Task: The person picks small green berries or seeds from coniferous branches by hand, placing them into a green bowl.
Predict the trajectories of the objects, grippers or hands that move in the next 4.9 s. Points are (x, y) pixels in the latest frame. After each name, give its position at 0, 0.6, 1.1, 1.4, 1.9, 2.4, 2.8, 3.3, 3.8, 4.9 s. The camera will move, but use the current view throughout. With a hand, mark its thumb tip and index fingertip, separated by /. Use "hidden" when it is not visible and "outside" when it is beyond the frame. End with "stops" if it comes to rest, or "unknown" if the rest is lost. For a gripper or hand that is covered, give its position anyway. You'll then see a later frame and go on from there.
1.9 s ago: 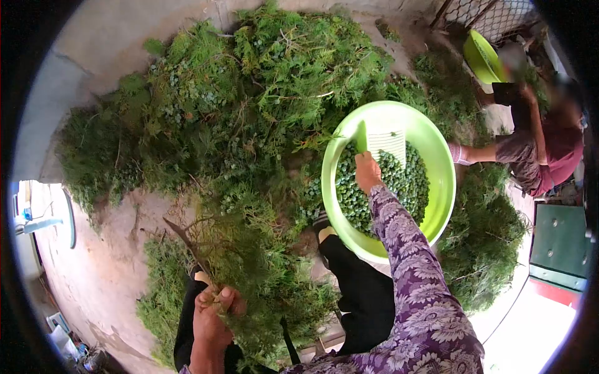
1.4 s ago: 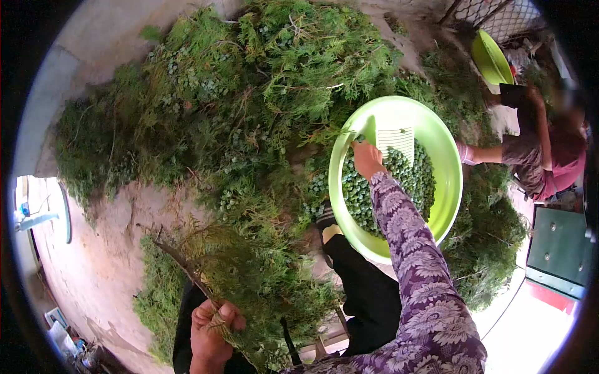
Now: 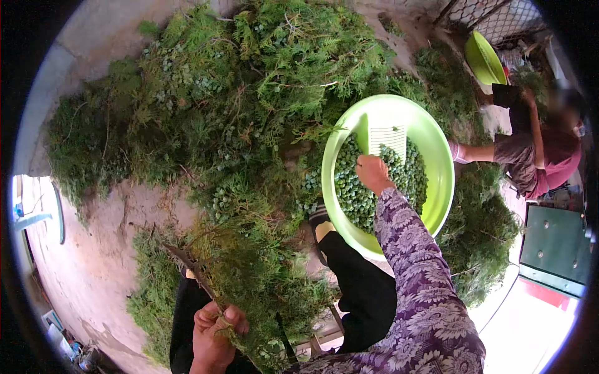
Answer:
leafy conifer branch: (243, 297) (239, 301) (237, 302) (228, 303) (201, 318) (189, 319) (181, 311) (192, 303) (213, 303) (195, 311)
left hand: (232, 309)/(228, 316) (229, 313)/(228, 317) (229, 316)/(227, 322) (219, 316)/(223, 319) (175, 318)/(197, 313) (197, 334)/(195, 318) (188, 316)/(180, 303) (202, 308)/(197, 295) (231, 314)/(227, 299) (186, 310)/(196, 314)
right hand: (358, 166)/(362, 164) (347, 175)/(355, 157) (353, 167)/(353, 161) (368, 160)/(368, 160) (296, 253)/(295, 243) (230, 344)/(217, 328) (217, 342)/(206, 325) (223, 317)/(218, 292) (231, 320)/(226, 299) (244, 348)/(226, 323)

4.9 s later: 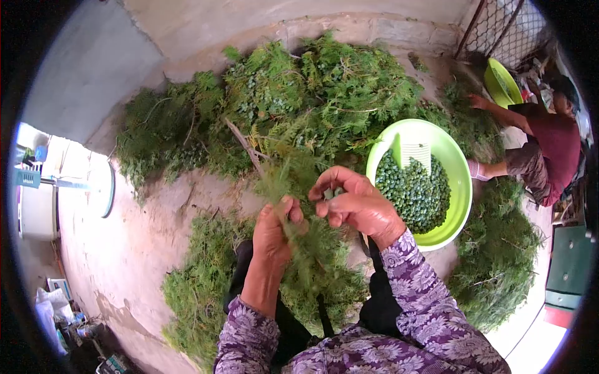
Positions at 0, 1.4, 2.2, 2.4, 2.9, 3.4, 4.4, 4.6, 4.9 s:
leafy conifer branch: (292, 201) (292, 205) (299, 200) (301, 200) (280, 199) (264, 199) (258, 200) stops
left hand: (287, 198)/(290, 206) (294, 205)/(294, 199) (302, 208)/(303, 201) (300, 208)/(302, 201) (269, 205)/(268, 211) (249, 209)/(257, 228) (230, 191)/(246, 200) (224, 190)/(241, 197) (232, 186)/(248, 193)
right hand: (329, 200)/(321, 188) (320, 199)/(314, 193) (310, 203)/(307, 203) (312, 203)/(307, 198) (348, 168)/(344, 166) (414, 157)/(421, 143) (297, 230)/(294, 207) (298, 234)/(295, 218) (293, 238)/(293, 222)

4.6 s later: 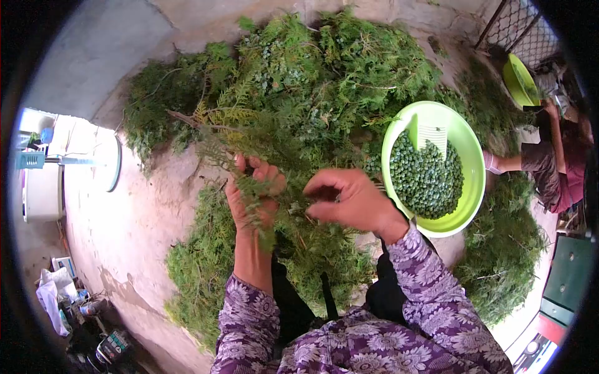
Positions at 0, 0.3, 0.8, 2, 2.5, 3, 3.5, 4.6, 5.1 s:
leafy conifer branch: (267, 168) (269, 167) (262, 166) (258, 169) (261, 170) (264, 170) (271, 164) (254, 176) (254, 179)
left hand: (234, 157)/(252, 165) (243, 154)/(260, 161) (236, 156)/(252, 164) (236, 159)/(248, 160) (230, 159)/(242, 157) (234, 157)/(246, 155) (270, 166)/(258, 150) (222, 164)/(225, 152) (227, 162)/(235, 147)
right hand: (313, 208)/(311, 191) (307, 212)/(307, 195) (326, 196)/(330, 185) (312, 211)/(313, 206) (309, 205)/(305, 195) (302, 212)/(300, 193) (309, 195)/(317, 183) (429, 136)/(426, 127) (335, 181)/(327, 173)

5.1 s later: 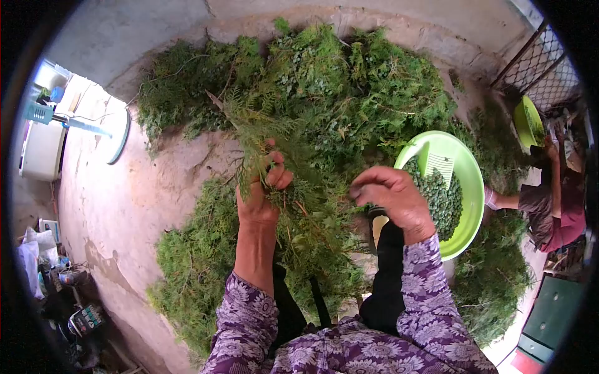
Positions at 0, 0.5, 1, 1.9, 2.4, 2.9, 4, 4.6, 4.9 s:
left hand: (260, 156)/(269, 142) (270, 155)/(282, 143) (263, 153)/(274, 143) (274, 157)/(279, 150) (269, 160)/(273, 153) (241, 158)/(254, 147) (238, 159)/(250, 149) (250, 159)/(254, 158) (253, 160)/(256, 159)
right hand: (364, 192)/(357, 184) (332, 224)/(323, 212) (332, 224)/(335, 218) (337, 194)/(342, 210) (333, 220)/(347, 227) (360, 199)/(346, 192) (329, 228)/(330, 214) (334, 207)/(327, 196) (331, 217)/(322, 201)

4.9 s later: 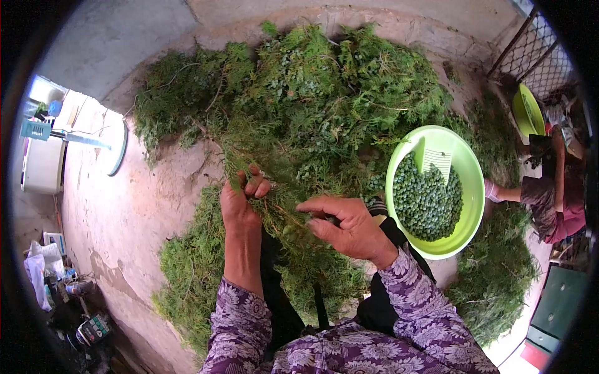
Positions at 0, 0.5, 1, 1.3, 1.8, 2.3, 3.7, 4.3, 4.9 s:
leafy conifer branch: (268, 185) (260, 186) (242, 184) (253, 186) (257, 184) (260, 183) (265, 185) (292, 181) (338, 150)
left hand: (239, 168)/(242, 168) (226, 168)/(237, 161) (215, 167)/(222, 168) (220, 169)/(226, 168) (228, 165)/(234, 162) (233, 164)/(241, 161) (240, 167)/(262, 149) (279, 172)/(302, 156) (342, 193)/(333, 172)
right hand: (312, 223)/(304, 207) (306, 238)/(312, 226) (328, 248)/(330, 241) (330, 234)/(322, 230) (306, 223)/(297, 212) (291, 233)/(290, 222) (377, 165)/(385, 146) (338, 192)/(332, 167) (383, 165)/(380, 151)

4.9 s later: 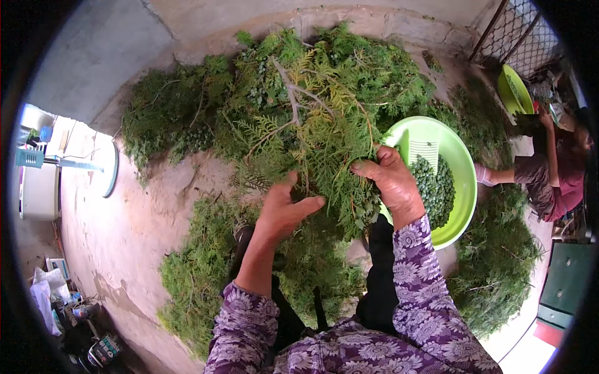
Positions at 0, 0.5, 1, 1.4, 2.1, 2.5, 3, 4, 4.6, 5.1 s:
leafy conifer branch: (309, 154) (318, 183) (272, 185) (270, 184) (280, 179) (279, 178) (267, 179) (274, 180) (265, 185) (278, 176)
left hand: (317, 196)/(309, 175) (321, 193)/(325, 182) (271, 175)/(271, 169) (264, 178)/(263, 171) (289, 184)/(273, 174) (286, 188)/(269, 178) (269, 184)/(252, 174) (276, 189)/(267, 176) (262, 173)/(251, 177) (285, 173)/(270, 176)
right hand: (355, 164)/(351, 150) (364, 158)/(363, 151) (356, 152)/(354, 141) (306, 184)/(302, 172) (329, 153)/(328, 152) (375, 132)/(370, 133) (338, 163)/(335, 151) (374, 137)/(372, 143) (345, 171)/(335, 172) (304, 199)/(302, 191)

